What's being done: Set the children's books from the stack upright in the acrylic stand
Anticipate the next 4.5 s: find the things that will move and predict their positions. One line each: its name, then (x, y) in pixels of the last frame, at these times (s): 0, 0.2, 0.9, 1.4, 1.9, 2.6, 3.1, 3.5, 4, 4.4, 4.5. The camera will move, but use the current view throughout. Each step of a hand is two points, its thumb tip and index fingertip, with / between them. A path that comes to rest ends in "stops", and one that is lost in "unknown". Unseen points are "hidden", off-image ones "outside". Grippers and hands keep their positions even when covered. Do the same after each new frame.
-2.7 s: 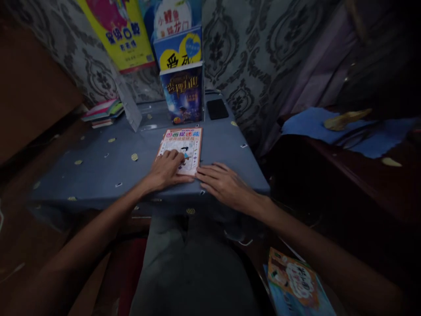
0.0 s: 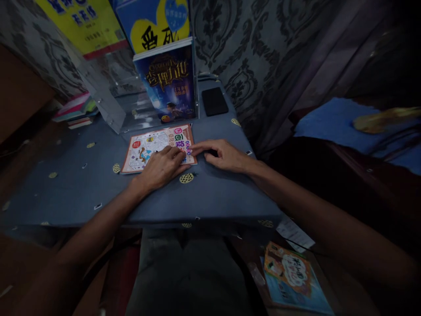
orange-bordered white picture book: (159, 149) (160, 148) (159, 150) (159, 150) (160, 148) (158, 150) (158, 151) (162, 150) (162, 165) (180, 155) (184, 151)
left hand: (190, 166)/(182, 159) (186, 171)/(182, 161) (180, 170)/(181, 161) (182, 173)/(180, 164) (183, 169)/(182, 165) (178, 165)/(182, 165) (174, 172)/(183, 168) (155, 139)/(157, 131) (147, 161)/(148, 153) (161, 162)/(159, 154) (163, 159)/(161, 151)
right hand: (207, 156)/(185, 149) (203, 163)/(181, 158) (186, 169)/(181, 167) (192, 163)/(180, 163) (191, 161)/(182, 162) (192, 161)/(182, 163) (192, 176)/(183, 172) (185, 177)/(184, 176) (182, 148)/(194, 144) (190, 130)/(194, 127) (191, 127)/(195, 124)

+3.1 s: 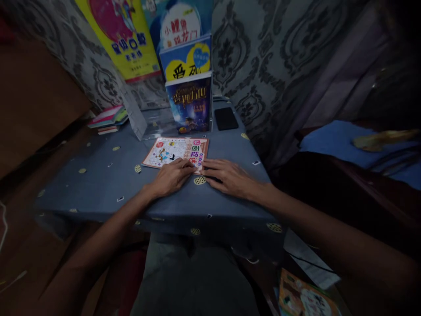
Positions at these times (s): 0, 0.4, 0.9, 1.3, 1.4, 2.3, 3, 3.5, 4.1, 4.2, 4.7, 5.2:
orange-bordered white picture book: (178, 154) (180, 155) (179, 168) (195, 161) (198, 158) (199, 159) (197, 161) (197, 160) (199, 156) (199, 156) (200, 158) (201, 160)
left hand: (191, 174)/(198, 172) (174, 146)/(175, 139) (166, 163)/(166, 157) (179, 165)/(176, 159) (181, 162)/(178, 156) (200, 149)/(201, 144) (211, 143)/(212, 134) (213, 168)/(220, 156) (214, 181)/(226, 173) (214, 181)/(226, 174) (209, 170)/(209, 170) (186, 146)/(184, 137)
right hand: (206, 179)/(197, 175) (200, 179)/(199, 179) (197, 154)/(208, 152) (205, 140)/(208, 138) (206, 138)/(209, 136) (211, 136)/(211, 135) (214, 135)/(211, 133) (215, 136)/(211, 133) (211, 136)/(211, 133) (211, 135)/(209, 134) (202, 138)/(205, 133) (202, 139)/(205, 133)

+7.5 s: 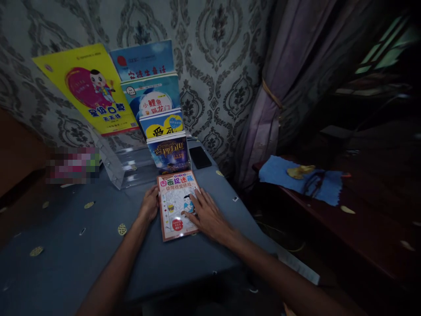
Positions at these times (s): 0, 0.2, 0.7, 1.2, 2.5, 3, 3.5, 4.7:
orange-bordered white picture book: (180, 205) (179, 203) (182, 203) (180, 203) (152, 191) (132, 191) (96, 152) (107, 102)
left hand: (162, 185)/(161, 185) (164, 187)/(164, 189) (164, 186)/(164, 187) (160, 182)/(161, 185) (127, 205)/(128, 191) (105, 185)/(103, 173) unknown
right hand: (185, 213)/(189, 195) (184, 213)/(187, 194) (192, 202)/(190, 188) (194, 194)/(191, 188) unknown

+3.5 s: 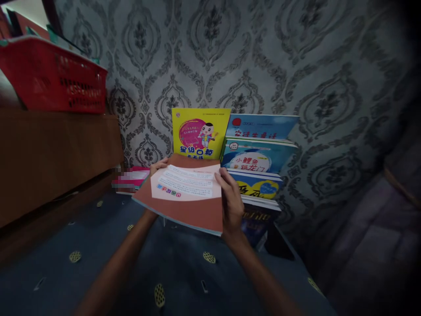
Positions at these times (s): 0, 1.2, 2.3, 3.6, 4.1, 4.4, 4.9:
orange-bordered white picture book: (185, 193) (199, 144) (200, 146) (200, 123) (197, 125) (190, 130) (197, 152)
right hand: (217, 191)/(215, 174) (221, 179)/(215, 165) (213, 177)/(209, 163) (211, 161)/(207, 146) (209, 165)/(205, 150) (209, 170)/(204, 156) (206, 180)/(202, 168)

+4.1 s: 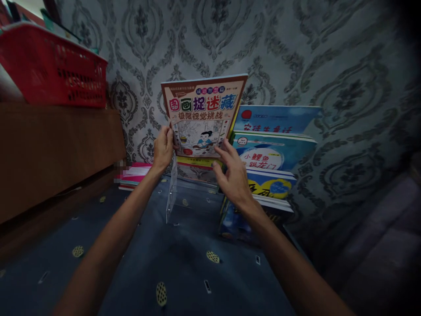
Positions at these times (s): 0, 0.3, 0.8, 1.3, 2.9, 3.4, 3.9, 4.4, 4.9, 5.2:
orange-bordered white picture book: (201, 118) (194, 124) (201, 148) (200, 157) (199, 162) stops
pink book with white cover panel: (135, 173) (135, 173) (135, 173) (135, 173) (135, 173) (135, 174) (135, 174) (132, 177) (130, 181) (133, 177)
left hand: (171, 128)/(174, 136) (168, 133)/(170, 142) (178, 147)/(175, 157) (175, 159)/(174, 155) unknown
right hand: (213, 162)/(210, 146) (214, 167)/(209, 152) (210, 178)/(206, 165) (204, 181)/(200, 170) unknown

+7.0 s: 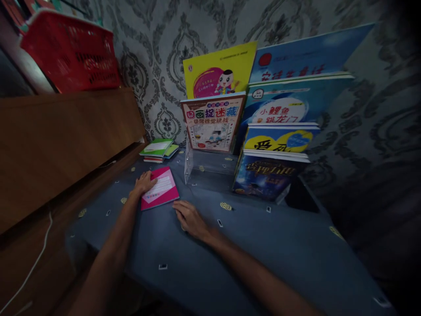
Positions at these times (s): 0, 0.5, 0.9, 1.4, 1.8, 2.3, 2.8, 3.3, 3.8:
pink book with white cover panel: (159, 188) (169, 203) (180, 219) (206, 246) (257, 270) (278, 275) (278, 271) (274, 269) (286, 276)
left hand: (156, 178)/(153, 177) (163, 189)/(158, 183) (169, 201)/(164, 193) (194, 217)/(191, 204) (239, 229)/(239, 213) (249, 225)/(253, 215) (246, 225)/(253, 215) (251, 229)/(253, 222) (261, 235)/(261, 226)
right hand: (176, 212)/(168, 209) (186, 227)/(178, 224) (190, 237)/(187, 233) (218, 254)/(214, 254) (243, 233)/(240, 236) (261, 225)/(252, 221) (261, 228)/(250, 214) (259, 232)/(253, 217) (267, 236)/(258, 220)

